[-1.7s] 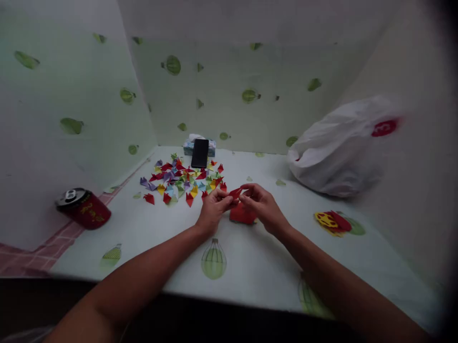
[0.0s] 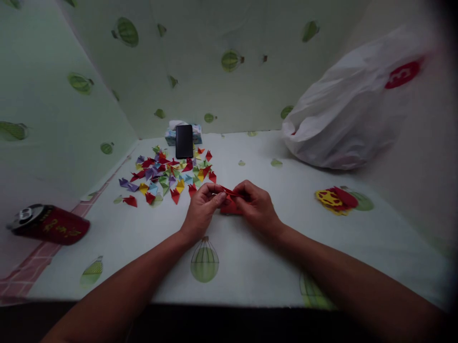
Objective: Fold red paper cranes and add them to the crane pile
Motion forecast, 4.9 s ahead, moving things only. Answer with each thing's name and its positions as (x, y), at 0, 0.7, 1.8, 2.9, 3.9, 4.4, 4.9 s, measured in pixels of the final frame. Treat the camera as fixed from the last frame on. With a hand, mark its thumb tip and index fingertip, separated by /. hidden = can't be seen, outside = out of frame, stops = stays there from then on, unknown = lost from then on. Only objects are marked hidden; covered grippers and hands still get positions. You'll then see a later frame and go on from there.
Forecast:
right hand: (237, 198)/(237, 200) (239, 197)/(231, 197) (227, 198)/(231, 198) stops

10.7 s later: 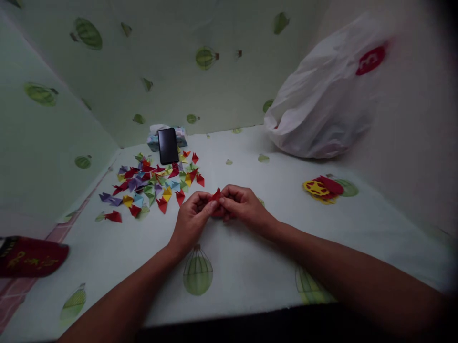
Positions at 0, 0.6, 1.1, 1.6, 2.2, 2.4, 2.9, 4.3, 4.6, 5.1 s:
left hand: (219, 201)/(215, 202) (216, 202)/(212, 205) (215, 202)/(211, 201) (213, 199)/(207, 196) (211, 201)/(207, 200) (212, 201)/(208, 201) (213, 200)/(211, 203) (212, 199)/(211, 202) (213, 200)/(216, 202) (213, 199)/(213, 204)

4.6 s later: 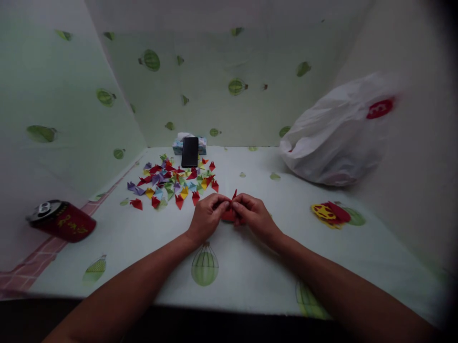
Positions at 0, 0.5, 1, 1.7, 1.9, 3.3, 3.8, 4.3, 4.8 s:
right hand: (230, 202)/(233, 209) (232, 202)/(239, 202) (234, 198)/(239, 203) (233, 200)/(237, 202) (233, 200)/(237, 204) (231, 201)/(234, 205) (234, 200)/(235, 203) (234, 206)/(239, 212) (232, 206)/(237, 211)

